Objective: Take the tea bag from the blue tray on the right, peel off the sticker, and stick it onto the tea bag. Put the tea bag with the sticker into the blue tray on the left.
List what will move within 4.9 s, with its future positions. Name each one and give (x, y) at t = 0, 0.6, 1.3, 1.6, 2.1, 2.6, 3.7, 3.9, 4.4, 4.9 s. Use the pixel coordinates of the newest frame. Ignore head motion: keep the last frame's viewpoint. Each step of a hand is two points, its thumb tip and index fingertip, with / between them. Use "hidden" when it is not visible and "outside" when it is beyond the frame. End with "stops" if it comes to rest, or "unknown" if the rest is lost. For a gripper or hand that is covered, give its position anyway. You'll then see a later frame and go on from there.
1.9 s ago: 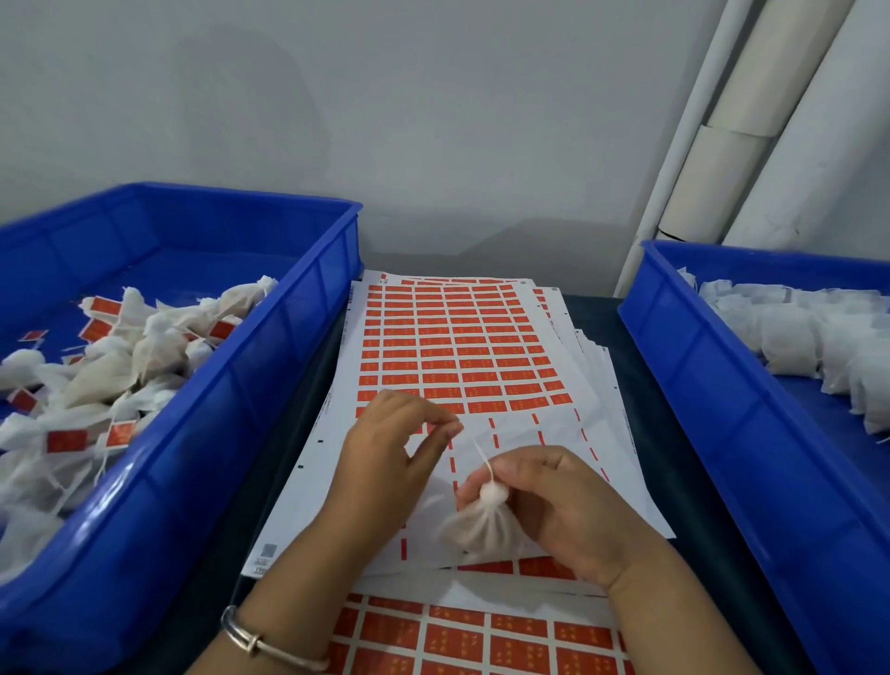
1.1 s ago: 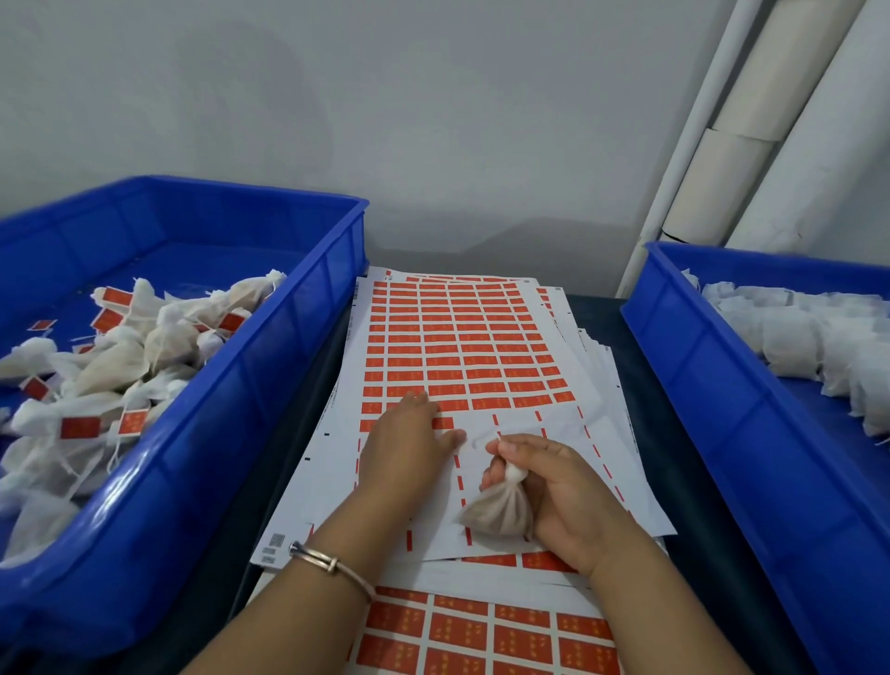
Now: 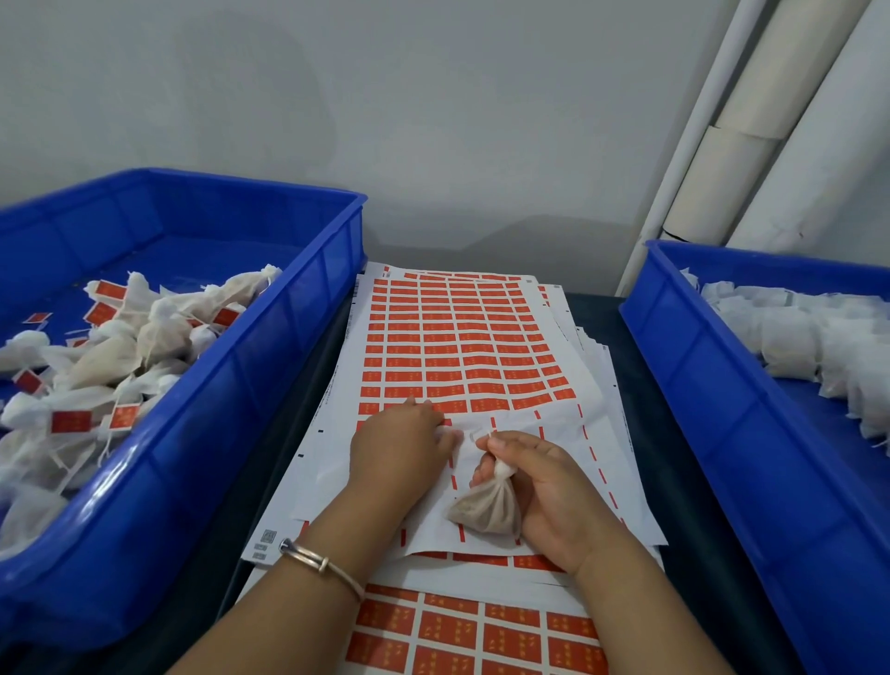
white tea bag: (488, 504) (488, 503) (488, 497) (443, 506) (468, 499) (469, 501) (465, 504) (464, 501) (459, 491) (196, 247)
red sticker: hidden hidden (389, 373) (438, 396) (482, 427) (486, 428) (494, 443) (477, 432) (466, 416) (135, 99)
left hand: (457, 415)/(441, 414) (442, 408)/(440, 413) (372, 359)/(388, 371) (419, 384)/(438, 385) (465, 407)/(481, 412) (468, 413)/(482, 413) (488, 424)/(498, 432) (472, 415)/(485, 425) (464, 404)/(462, 412) (147, 123)/(142, 124)
right hand: (485, 434)/(467, 440) (484, 434)/(466, 439) (493, 412)/(488, 414) (445, 437)/(440, 444) (494, 403)/(497, 406) (501, 399)/(504, 407) (494, 407)/(499, 408) (470, 423)/(491, 386) (500, 408)/(502, 374) (482, 416)/(475, 401)

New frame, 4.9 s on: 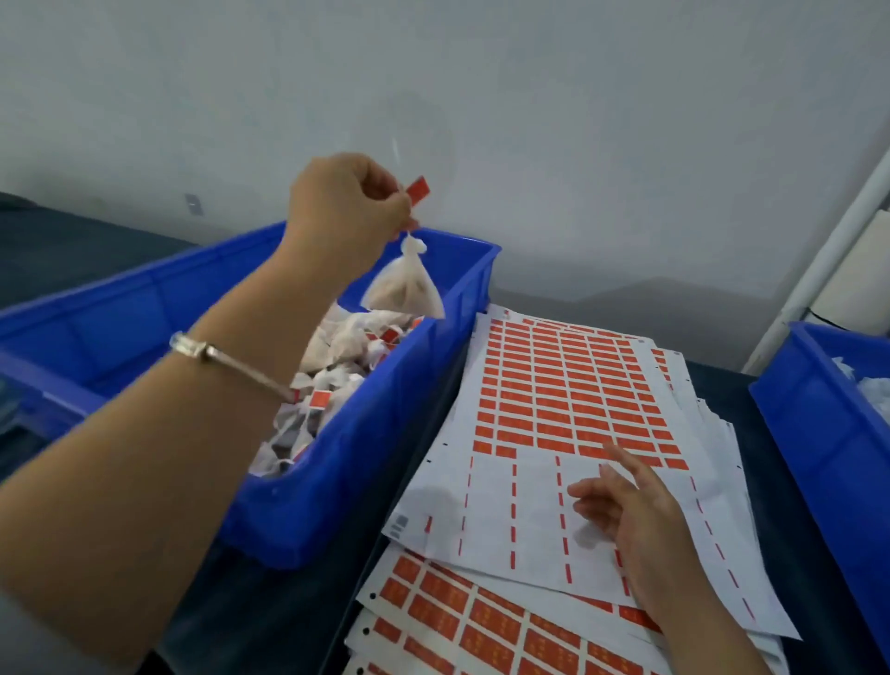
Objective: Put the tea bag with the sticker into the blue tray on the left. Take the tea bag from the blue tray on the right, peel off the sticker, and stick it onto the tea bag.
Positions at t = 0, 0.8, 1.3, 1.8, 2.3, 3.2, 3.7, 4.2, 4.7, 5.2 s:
white tea bag: hidden hidden outside outside outside (560, 488) (587, 509) (608, 512) (608, 506) (589, 502)
left hand: (395, 196)/(397, 199) (457, 279)/(460, 298) (635, 510)/(625, 477) (636, 501)/(624, 464) (641, 495)/(630, 460) (564, 455)/(570, 464) (605, 475)/(599, 471) (607, 480)/(612, 463) (590, 463)/(603, 462) (578, 455)/(589, 454)
right hand: (599, 463)/(593, 447) (576, 466)/(570, 459) outside (846, 424)/(867, 398) outside (604, 474)/(599, 485) (610, 476)/(615, 477) (614, 479)/(620, 479) (645, 487)/(643, 451) (617, 487)/(612, 482)

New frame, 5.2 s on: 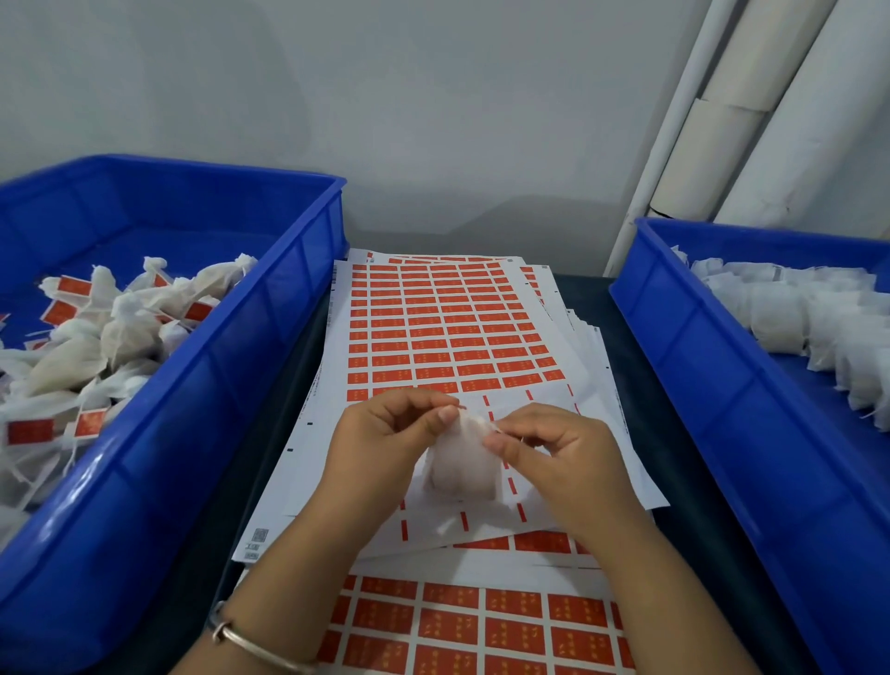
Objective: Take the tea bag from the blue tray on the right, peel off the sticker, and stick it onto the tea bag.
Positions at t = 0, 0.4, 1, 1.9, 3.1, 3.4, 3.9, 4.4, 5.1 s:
white tea bag: (464, 457) (457, 467) (466, 474) (543, 442) (486, 456) (476, 454) (508, 476) (511, 472) (438, 493)
left hand: (449, 406)/(458, 404) (484, 425)/(485, 422) (457, 405)/(463, 416) (399, 373)/(411, 372) (455, 408)/(464, 427) (452, 416)/(466, 432) (455, 426)/(463, 430) (475, 424)/(476, 424) (444, 383)/(449, 391)
right hand: (487, 436)/(483, 430) (500, 425)/(490, 427) (520, 393)/(512, 371) (535, 393)/(519, 400) (452, 464)/(465, 431) (462, 445)/(458, 424) (475, 458)/(445, 439) (476, 448)/(450, 433) (455, 419)/(422, 437)

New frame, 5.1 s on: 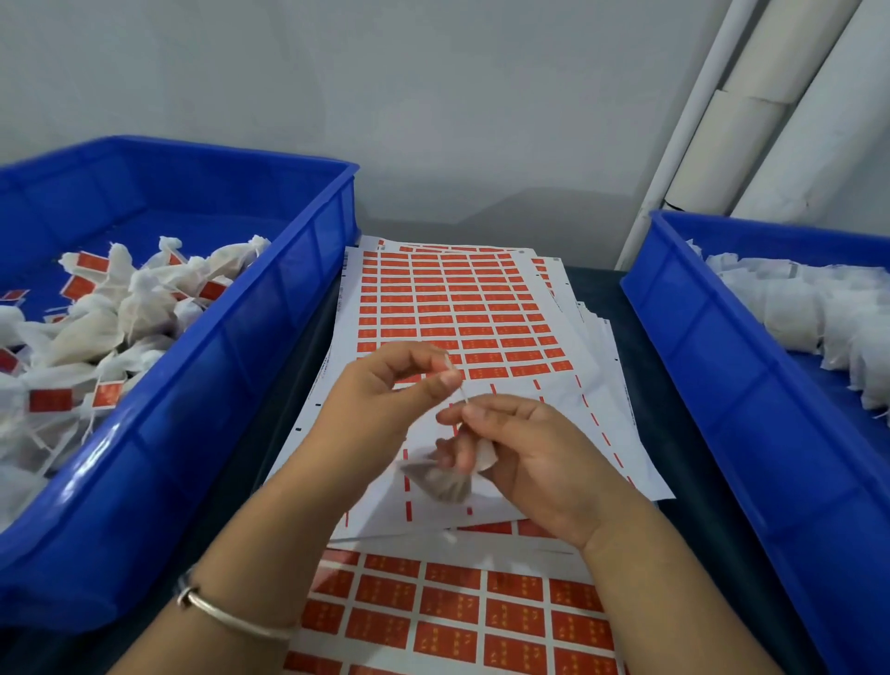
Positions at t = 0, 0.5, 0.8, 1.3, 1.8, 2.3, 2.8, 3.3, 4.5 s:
white tea bag: (445, 473) (465, 451) (461, 457) (458, 454) (460, 454) (461, 455) (442, 438) (436, 435) (418, 452)
red sticker: (369, 390) (369, 390) (369, 390) hidden hidden hidden (310, 361) (379, 340) (412, 361)
left hand: (453, 366)/(458, 374) (426, 405)/(387, 359) (420, 401)/(392, 366) (407, 382)/(398, 390) (412, 391)/(403, 394) (400, 382)/(398, 387) (332, 343)/(340, 346) (383, 340)/(407, 345) (416, 365)/(438, 363)
right hand: (464, 402)/(430, 418) (411, 382)/(410, 395) (415, 389)/(416, 399) (414, 384)/(418, 402) (418, 382)/(415, 400) (418, 378)/(418, 392) (418, 362)/(423, 359) (413, 361)/(385, 337) (439, 345)/(451, 312)

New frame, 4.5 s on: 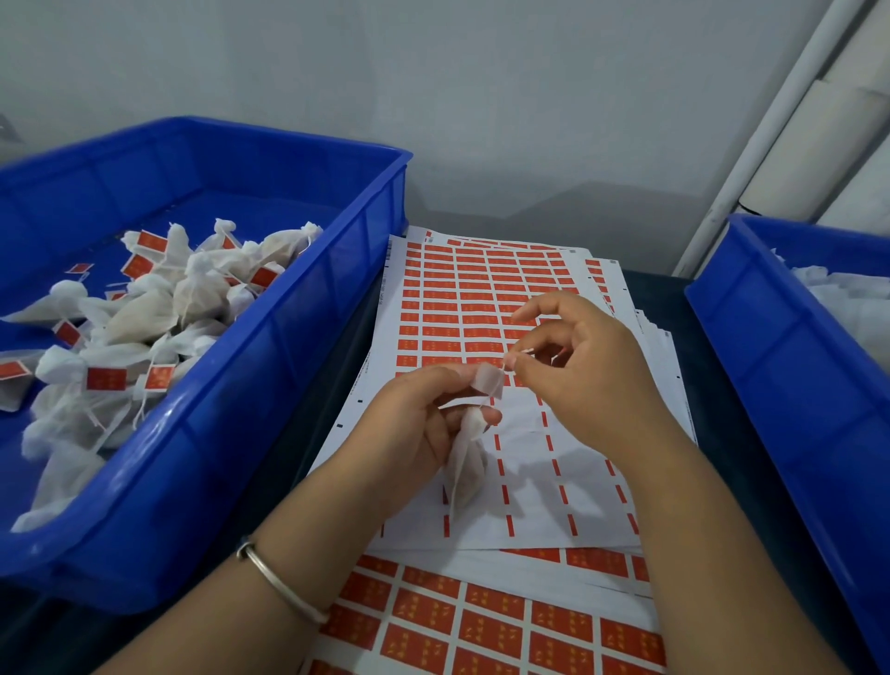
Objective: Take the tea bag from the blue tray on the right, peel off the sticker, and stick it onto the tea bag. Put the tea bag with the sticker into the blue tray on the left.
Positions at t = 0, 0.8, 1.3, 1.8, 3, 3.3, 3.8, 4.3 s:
white tea bag: (466, 463) (458, 483) (455, 450) (428, 381) hidden hidden hidden hidden
white tea bag: hidden hidden hidden hidden outside outside (872, 311) outside
red sticker: (488, 379) (501, 400) (487, 379) (429, 261) hidden hidden hidden hidden
left hand: (468, 370)/(491, 369) (498, 390)/(513, 401) (482, 367)/(488, 373) (424, 249)/(412, 260) (552, 363)/(564, 373) (588, 447)/(581, 408) (596, 441)/(586, 389) (590, 443)/(580, 398)
right hand: (495, 350)/(512, 317) (489, 361)/(508, 335) (477, 372)/(504, 306) (467, 341)/(496, 280) (679, 247)/(674, 242) (876, 260)/(859, 263) (823, 351)/(825, 337) outside

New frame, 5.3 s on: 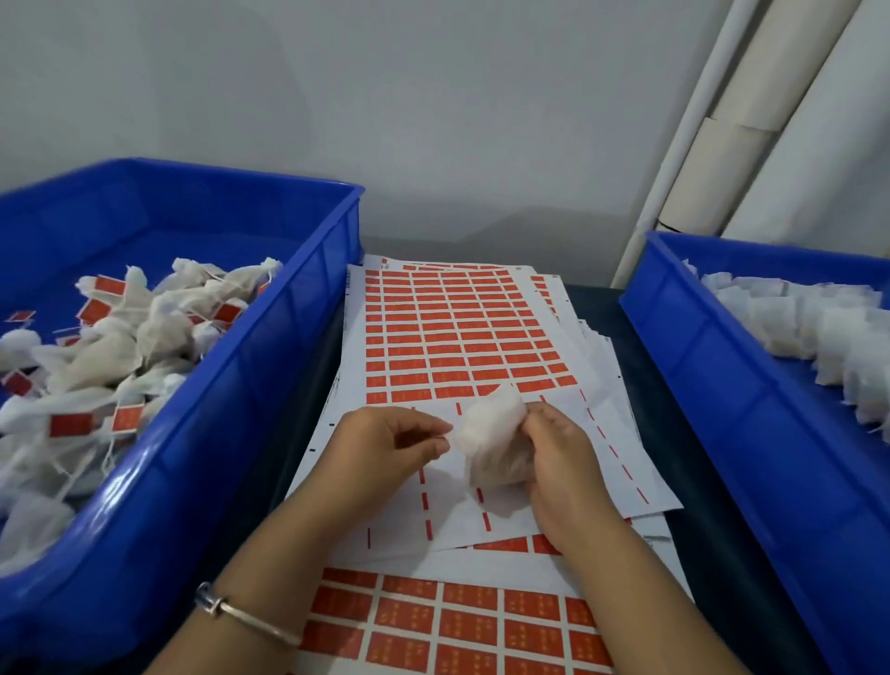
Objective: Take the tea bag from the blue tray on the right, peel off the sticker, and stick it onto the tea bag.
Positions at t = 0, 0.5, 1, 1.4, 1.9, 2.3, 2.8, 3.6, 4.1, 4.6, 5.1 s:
white tea bag: (494, 437) (500, 468) (489, 490) (533, 455) (500, 470) (481, 485) (483, 464) (507, 461) (487, 472) (491, 481) (487, 469)
left hand: (446, 439)/(456, 423) (466, 436)/(470, 429) (411, 397)/(412, 385) (418, 410)/(420, 404) (480, 457)/(488, 465) (469, 432)/(486, 446) (456, 420)/(468, 439) (402, 397)/(405, 389) (468, 429)/(466, 443) (462, 440)/(463, 440) (471, 440)/(471, 430)
right hand: (518, 408)/(505, 415) (452, 445)/(463, 422) (451, 464)/(451, 460) (493, 445)/(489, 432) (463, 460)/(461, 474) (448, 474)/(446, 490) (446, 468)/(452, 435) (486, 427)/(467, 440) (470, 427)/(455, 440) (473, 456)/(450, 453) (477, 436)/(448, 441)

